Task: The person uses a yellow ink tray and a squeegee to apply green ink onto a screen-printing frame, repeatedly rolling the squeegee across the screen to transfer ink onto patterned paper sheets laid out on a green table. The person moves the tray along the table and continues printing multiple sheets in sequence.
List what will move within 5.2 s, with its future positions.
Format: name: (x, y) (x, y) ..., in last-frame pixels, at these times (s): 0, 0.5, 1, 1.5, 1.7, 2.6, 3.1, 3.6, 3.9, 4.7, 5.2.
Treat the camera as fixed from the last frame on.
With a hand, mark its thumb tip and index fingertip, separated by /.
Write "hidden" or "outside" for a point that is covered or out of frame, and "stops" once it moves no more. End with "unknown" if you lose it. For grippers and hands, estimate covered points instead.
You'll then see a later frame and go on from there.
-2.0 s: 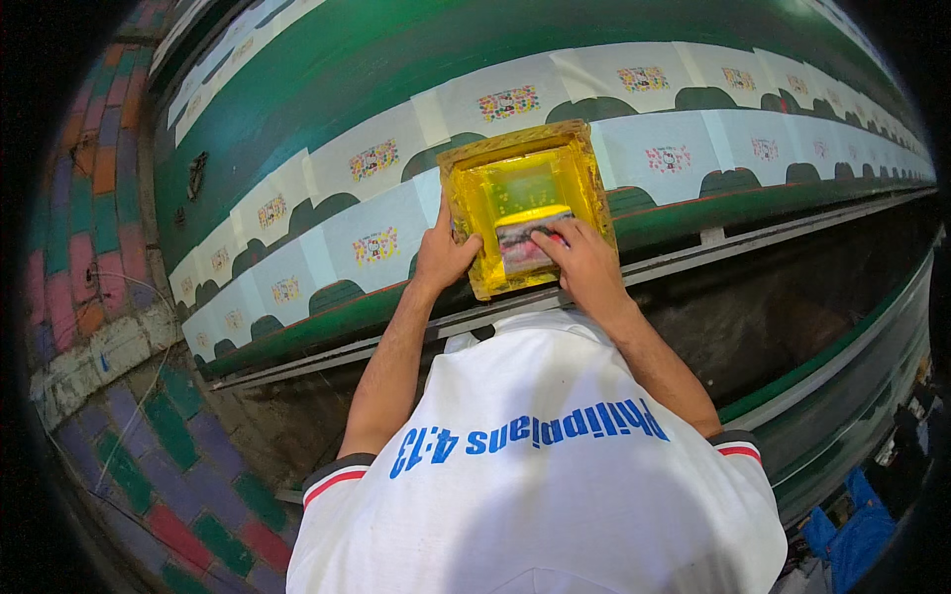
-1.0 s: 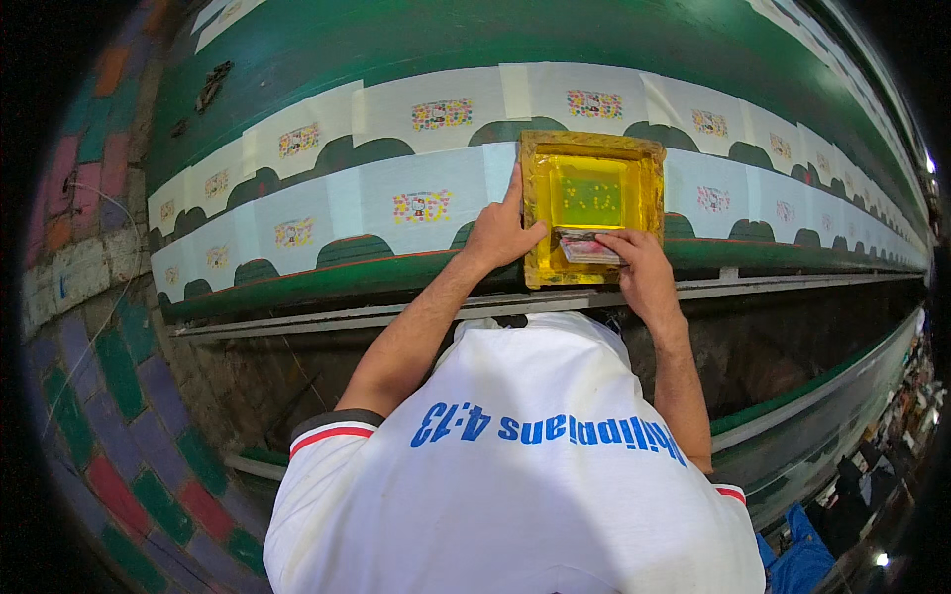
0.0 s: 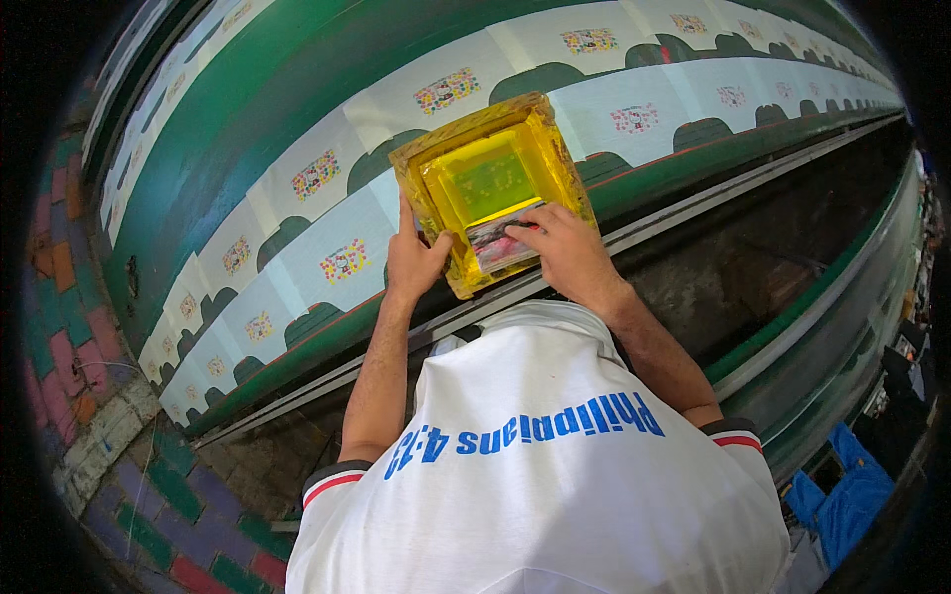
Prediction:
yellow screen-printing frame: (495, 195) (491, 193) (501, 193) (506, 193) (505, 192) (618, 141) (629, 137) (631, 140) (632, 138) (632, 137) (682, 115)
small hand squeegee: (505, 239) (501, 232) (500, 203) (489, 150) (506, 193) (637, 177) (651, 172) (657, 173) (632, 118) (652, 162) (699, 152)
left hand: (446, 233)/(398, 186) (444, 232)/(397, 187) (455, 231)/(404, 184) (462, 228)/(410, 178) (464, 227)/(410, 180) (568, 174)/(518, 122) (577, 171)/(530, 123) (590, 167)/(540, 117) (594, 165)/(542, 116) (593, 164)/(541, 117) (635, 141)/(597, 89)
right hand: (539, 251)/(514, 231) (539, 241)/(507, 221) (534, 216)/(503, 194) (532, 149)/(493, 137) (546, 189)/(509, 177) (670, 185)/(646, 165) (677, 180)/(656, 161) (682, 180)/(662, 164) (661, 122)/(636, 108) (677, 165)/(653, 150) (719, 160)/(702, 141)

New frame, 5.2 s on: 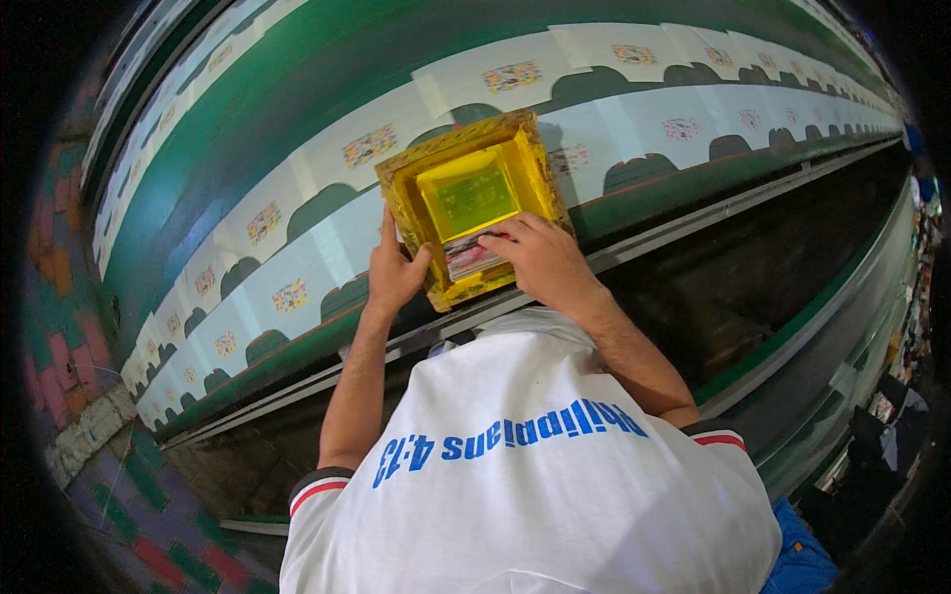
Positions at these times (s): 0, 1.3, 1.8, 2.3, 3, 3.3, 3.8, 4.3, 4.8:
yellow screen-printing frame: (475, 206) (557, 181) (565, 181) (564, 181) (644, 155) (677, 145) stops
small hand squeegee: (480, 254) (581, 221) (561, 149) (581, 200) (665, 187) (695, 177) (691, 176) (697, 172) (675, 125)
left hand: (426, 244)/(380, 197) (510, 212)/(468, 164) (519, 210)/(472, 163) (520, 209)/(474, 164) (596, 183)/(551, 133) (635, 164)/(596, 118) (627, 164)/(592, 119) (636, 167)/(596, 121) (641, 167)/(598, 120)
right hand: (513, 259)/(486, 239) (607, 223)/(582, 209) (587, 148)/(563, 137) (617, 202)/(587, 188) (688, 195)/(670, 178) (715, 185)/(701, 168) (708, 187)/(694, 169) (721, 179)/(702, 165) (699, 131)/(679, 115)

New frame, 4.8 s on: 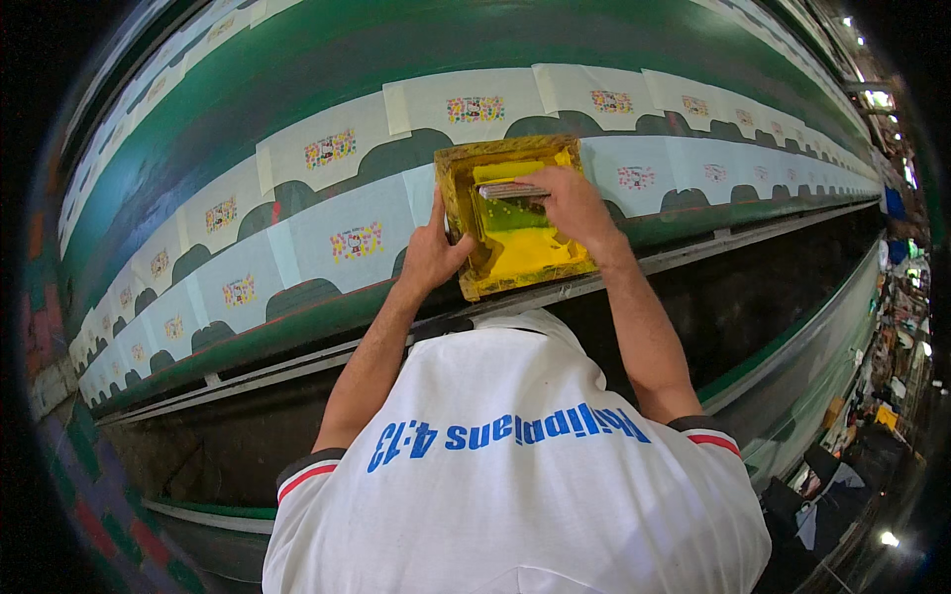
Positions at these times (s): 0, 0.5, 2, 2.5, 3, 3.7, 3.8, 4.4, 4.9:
yellow screen-printing frame: (514, 215) (517, 218) (627, 193) (618, 196) (628, 194) (624, 193) (631, 193) (702, 183) (703, 183)
small hand squeegee: (514, 190) (523, 206) (644, 222) (642, 232) (634, 171) (641, 221) (640, 222) (713, 209) (717, 210)
left hand: (469, 238)/(430, 184) (472, 240)/(434, 186) (573, 212)/(544, 164) (581, 213)/(550, 163) (591, 209)/(558, 158) (590, 209)/(554, 159) (587, 208)/(552, 159) (663, 195)/(641, 148) (666, 194)/(648, 152)
right hand: (547, 196)/(523, 178) (556, 212)/(528, 195) (658, 235)/(649, 209) (658, 240)/(645, 222) (655, 175)/(638, 162) (662, 229)/(647, 213) (662, 231)/(647, 212) (724, 218)/(717, 202) (725, 221)/(719, 205)

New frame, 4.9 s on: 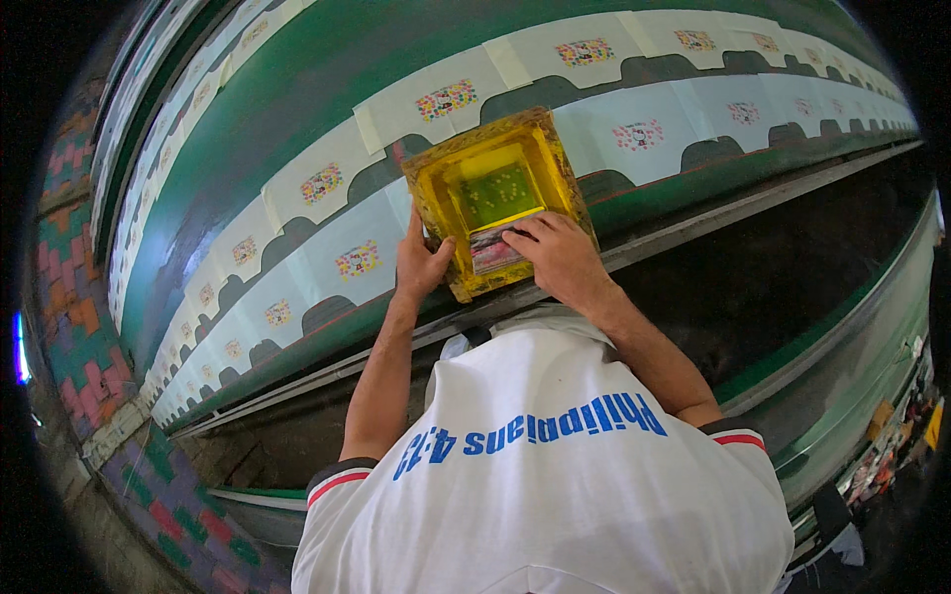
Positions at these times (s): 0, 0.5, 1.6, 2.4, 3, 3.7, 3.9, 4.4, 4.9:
yellow screen-printing frame: (499, 202) (505, 201) (510, 200) (618, 155) (637, 151) (629, 153) stops
small hand squeegee: (507, 245) (516, 253) (522, 229) (633, 195) (653, 188) (641, 151) (621, 120) (642, 191) (649, 136)
left hand: (449, 237)/(412, 194) (457, 235)/(418, 190) (470, 226)/(423, 187) (567, 183)/(519, 130) (580, 178)/(543, 129) (585, 178)/(547, 126) (587, 180)/(549, 127) (575, 155)/(543, 128) (572, 158)/(544, 130)
right hand: (530, 257)/(511, 236) (544, 260)/(519, 241) (548, 230)/(522, 215) (661, 202)/(640, 183) (674, 200)/(657, 178) (665, 156)/(645, 138) (644, 126)/(623, 109) (661, 189)/(640, 179) (672, 144)/(652, 125)

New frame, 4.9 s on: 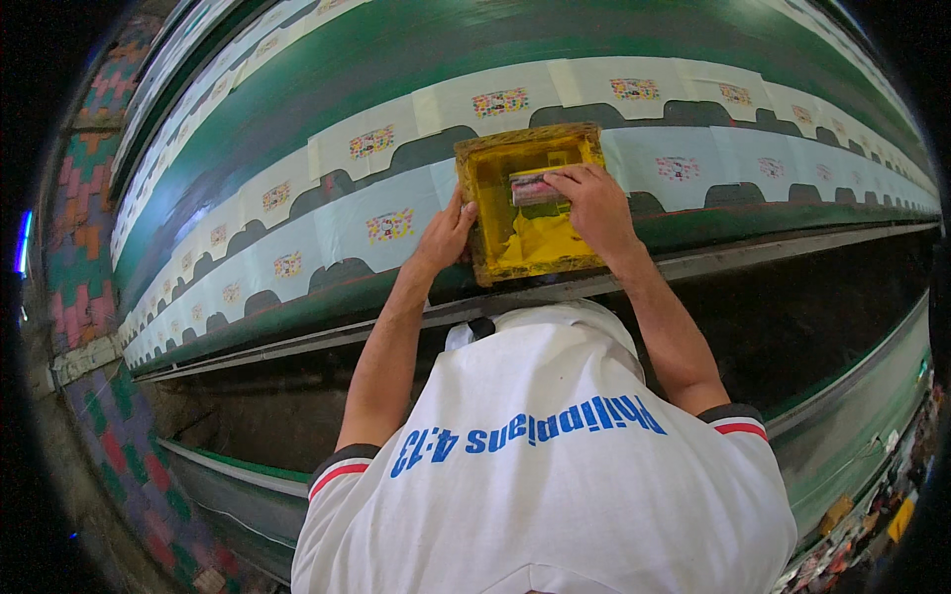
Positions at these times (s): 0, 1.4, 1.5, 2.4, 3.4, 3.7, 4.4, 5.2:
yellow screen-printing frame: (535, 202) (543, 204) (547, 205) (551, 202) (673, 186) (667, 190) (677, 190) (678, 189)
small hand squeegee: (545, 187) (543, 206) (542, 172) (556, 240) (687, 219) (687, 221) (679, 172) (687, 180)
left hand: (471, 203)/(459, 175) (488, 204)/(470, 177) (491, 204)/(475, 177) (502, 220)/(465, 171) (625, 201)/(597, 148) (628, 201)/(597, 146) (634, 202)/(603, 150) (640, 204)/(601, 154)
right hand: (571, 197)/(550, 176) (577, 209)/(547, 191) (576, 178)/(546, 160) (587, 256)/(563, 228) (706, 235)/(692, 210) (706, 236)/(692, 213) (704, 180)/(683, 162) (713, 191)/(692, 172)

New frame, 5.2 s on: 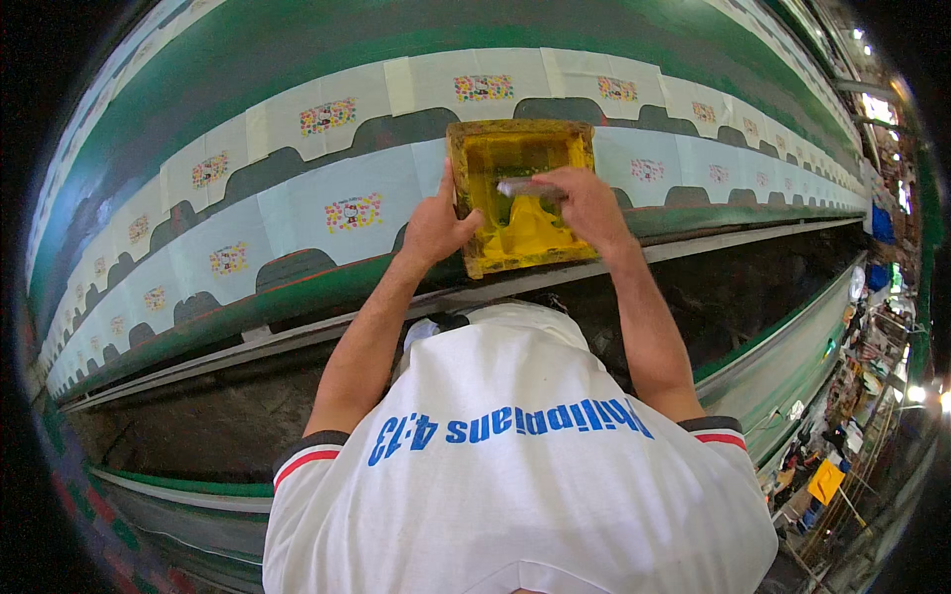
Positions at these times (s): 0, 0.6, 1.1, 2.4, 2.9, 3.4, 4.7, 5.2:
yellow screen-printing frame: (525, 195) (566, 186) (637, 182) (633, 183) (633, 183) (680, 177) (698, 186) (706, 185)
small hand squeegee: (533, 187) (572, 222) (646, 216) (641, 151) (649, 215) (685, 210) (719, 214) (718, 162)
left hand: (477, 213)/(439, 159) (510, 202)/(482, 141) (588, 192)/(569, 142) (598, 194)/(571, 143) (599, 195)/(572, 145) (637, 184)/(629, 131) (673, 192)/(665, 150) (683, 191)/(663, 145)
right hand: (564, 198)/(540, 178) (599, 238)/(580, 214) (658, 232)/(650, 211) (659, 158)/(645, 145) (665, 227)/(655, 207) (696, 225)/(692, 203) (725, 223)/(722, 207) (733, 172)/(722, 156)

